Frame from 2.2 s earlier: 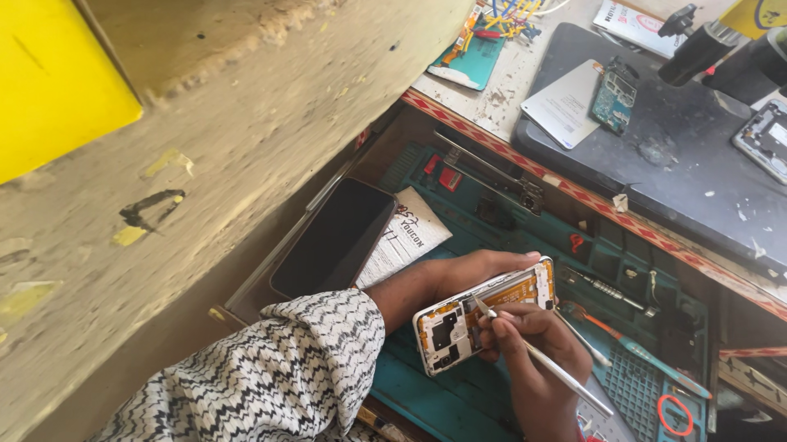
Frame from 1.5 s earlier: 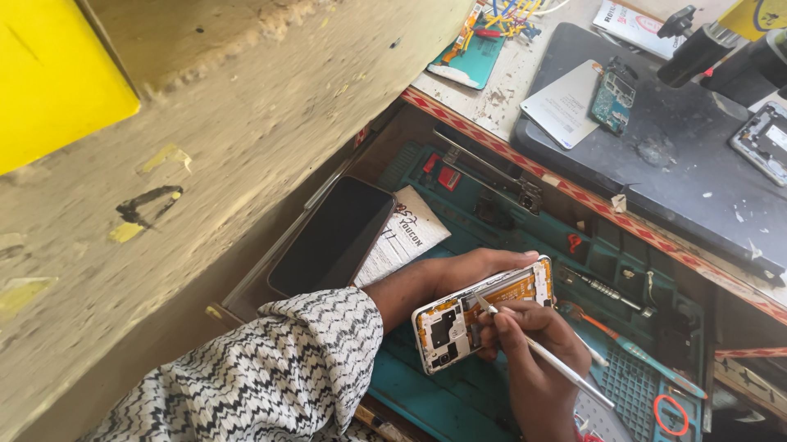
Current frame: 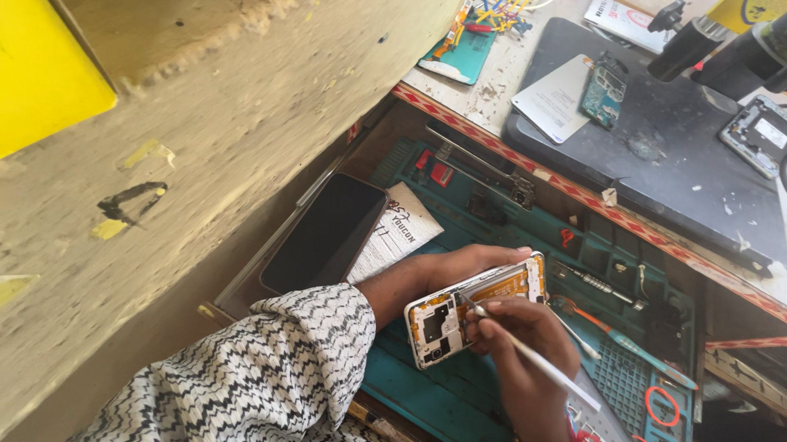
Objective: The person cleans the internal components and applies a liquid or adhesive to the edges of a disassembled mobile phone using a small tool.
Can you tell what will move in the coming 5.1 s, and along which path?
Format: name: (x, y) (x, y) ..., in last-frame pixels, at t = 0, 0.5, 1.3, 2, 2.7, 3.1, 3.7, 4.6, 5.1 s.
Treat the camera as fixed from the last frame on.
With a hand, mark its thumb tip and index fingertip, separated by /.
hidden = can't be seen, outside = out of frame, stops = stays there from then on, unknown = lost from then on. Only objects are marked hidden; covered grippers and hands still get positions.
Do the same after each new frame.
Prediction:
slim metal scalpel: (531, 355) (508, 377) (477, 385) (552, 363) (546, 360) (548, 359) (545, 361) (544, 357) (540, 354)
right hand: (490, 324)/(494, 309) (465, 335)/(475, 326) (443, 355)/(458, 345) (514, 317)/(518, 317) (511, 314)/(513, 322) (513, 316)/(513, 322) (506, 319)/(515, 314) (508, 314)/(512, 315) (506, 312)/(509, 314)

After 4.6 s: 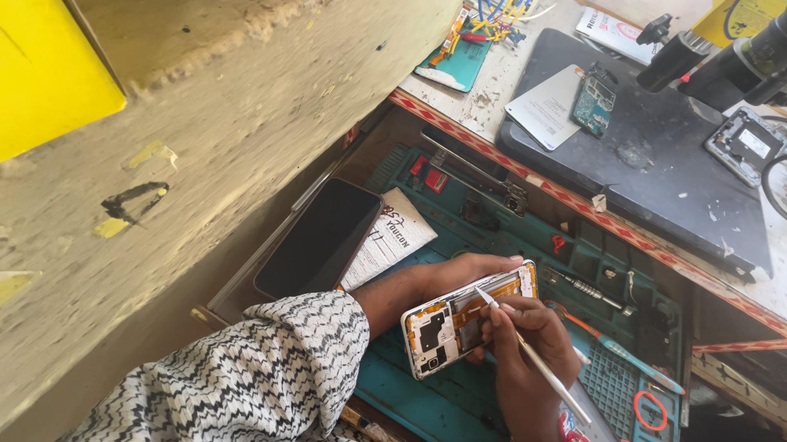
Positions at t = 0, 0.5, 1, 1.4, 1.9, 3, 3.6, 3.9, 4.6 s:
slim metal scalpel: (534, 356) (530, 353) (521, 364) (519, 365) (534, 364) (536, 362) (526, 361) (538, 353) (531, 360)
right hand: (498, 314)/(503, 315) (497, 312)/(500, 314) (483, 323)/(491, 321) (483, 323)/(489, 324) (497, 314)/(503, 315) (497, 314)/(508, 316) (489, 318)/(498, 322) (504, 309)/(512, 311) (496, 316)/(503, 320)

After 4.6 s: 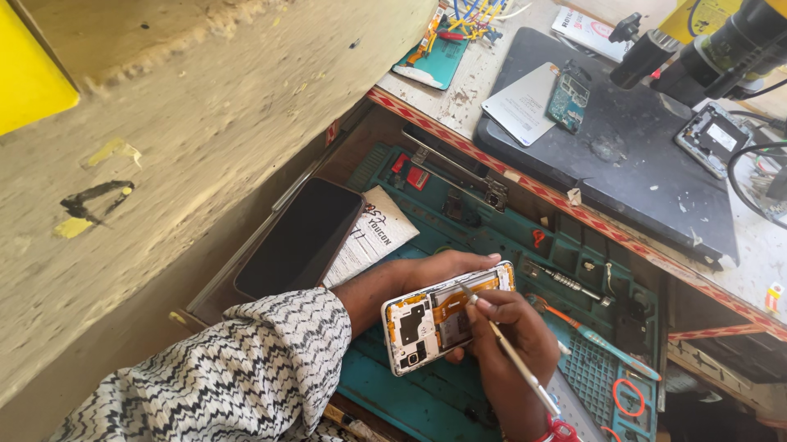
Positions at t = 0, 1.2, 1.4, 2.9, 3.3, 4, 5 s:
slim metal scalpel: (510, 351) (527, 348) (531, 344) (529, 344) (521, 347) (522, 344) (513, 349)

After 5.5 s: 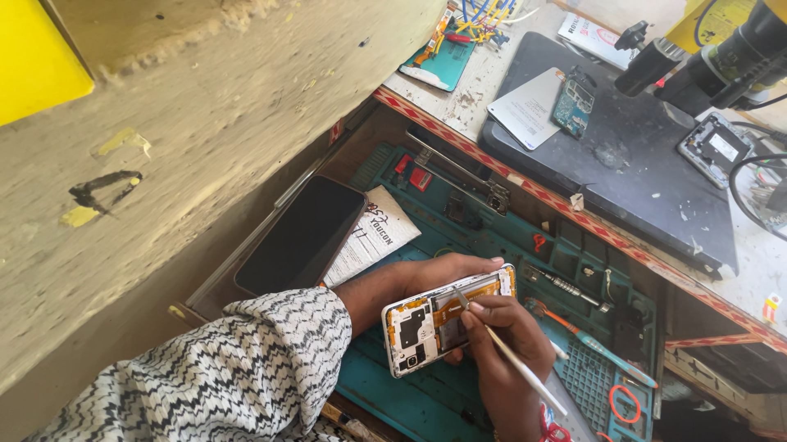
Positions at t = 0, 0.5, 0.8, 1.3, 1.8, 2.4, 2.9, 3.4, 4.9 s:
slim metal scalpel: (512, 356) (520, 351) (508, 361) (533, 344) (523, 350) (574, 338) (581, 343) (561, 347) (554, 345)
left hand: (501, 258)/(512, 307) (496, 258)/(506, 302) (496, 261)/(505, 305) (498, 264)/(507, 318) (494, 244)/(513, 313) (497, 245)/(526, 321) (500, 245)/(512, 316) (502, 250)/(513, 320) (496, 248)/(504, 323)
right hand: (468, 316)/(474, 311) (478, 312)/(481, 309) (463, 321)/(469, 318) (492, 306)/(494, 301) (482, 312)/(487, 308) (536, 297)/(541, 292) (532, 296)/(522, 295) (517, 302)/(514, 299) (513, 303)/(512, 297)

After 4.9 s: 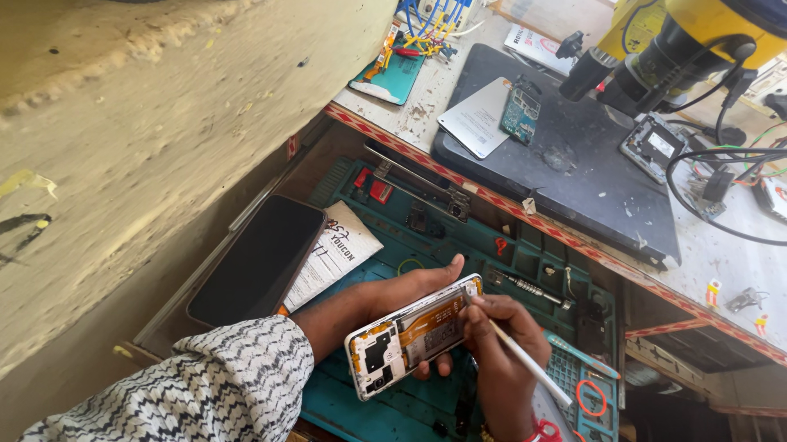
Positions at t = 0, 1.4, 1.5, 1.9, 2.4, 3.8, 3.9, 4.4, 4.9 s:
disassembled white phone: (416, 336) (415, 337) (415, 337) (416, 336) (416, 337) (412, 322) (406, 317) stops
slim metal scalpel: (516, 350) (512, 355) (509, 354) (518, 345) (516, 353) (462, 404) (441, 422) stops
orange and blue toothbrush: (566, 346) (566, 346) (566, 346) (566, 346) (566, 346) (566, 346) (566, 346) (497, 313) (401, 323)
left hand: (457, 256)/(469, 330) (459, 258)/(476, 327) (458, 258)/(478, 322) (457, 256)/(474, 325) (459, 257)/(473, 327) (450, 244)/(487, 300) (444, 239)/(481, 292) (442, 237)/(476, 294) (442, 235)/(472, 293)
right hand: (475, 310)/(474, 305) (469, 315)/(468, 308) (465, 317)/(464, 308) (477, 308)/(474, 302) (469, 313)/(466, 307) (458, 425)/(491, 429) outside/(477, 431) (522, 319)/(522, 305) (441, 304)/(420, 282)

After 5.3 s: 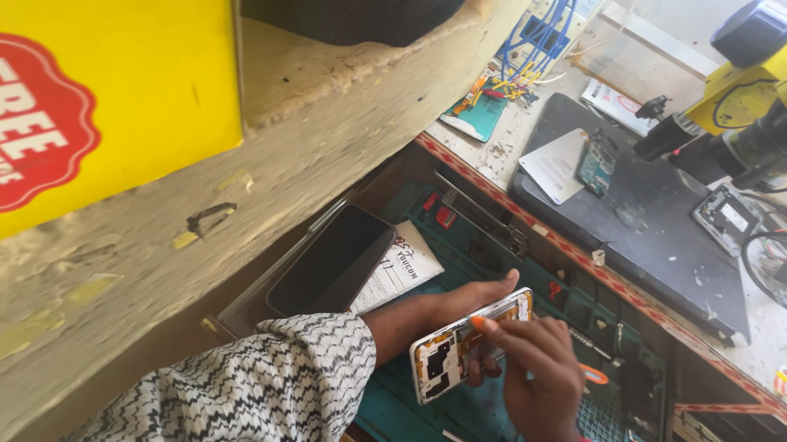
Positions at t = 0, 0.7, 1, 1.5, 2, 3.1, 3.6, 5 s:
disassembled white phone: (472, 345) (484, 349) (482, 355) stops
orange and blue toothbrush: (541, 351) (600, 341) (616, 342) (592, 341) (584, 349) (661, 348) (649, 359) (604, 328)
left hand: (516, 274)/(543, 340) (535, 277)/(546, 341) (537, 293)/(533, 359) (531, 286)/(534, 353) (529, 285)/(533, 348) (530, 282)/(537, 352) (532, 280)/(538, 352) (529, 363)/(526, 371)
right hand: (487, 352)/(473, 329) (514, 344)/(520, 336) (520, 345)/(524, 338) (510, 348)/(511, 334) (501, 352)/(501, 344) (540, 328)/(542, 325) (543, 328)/(542, 333) (543, 325)/(536, 312)

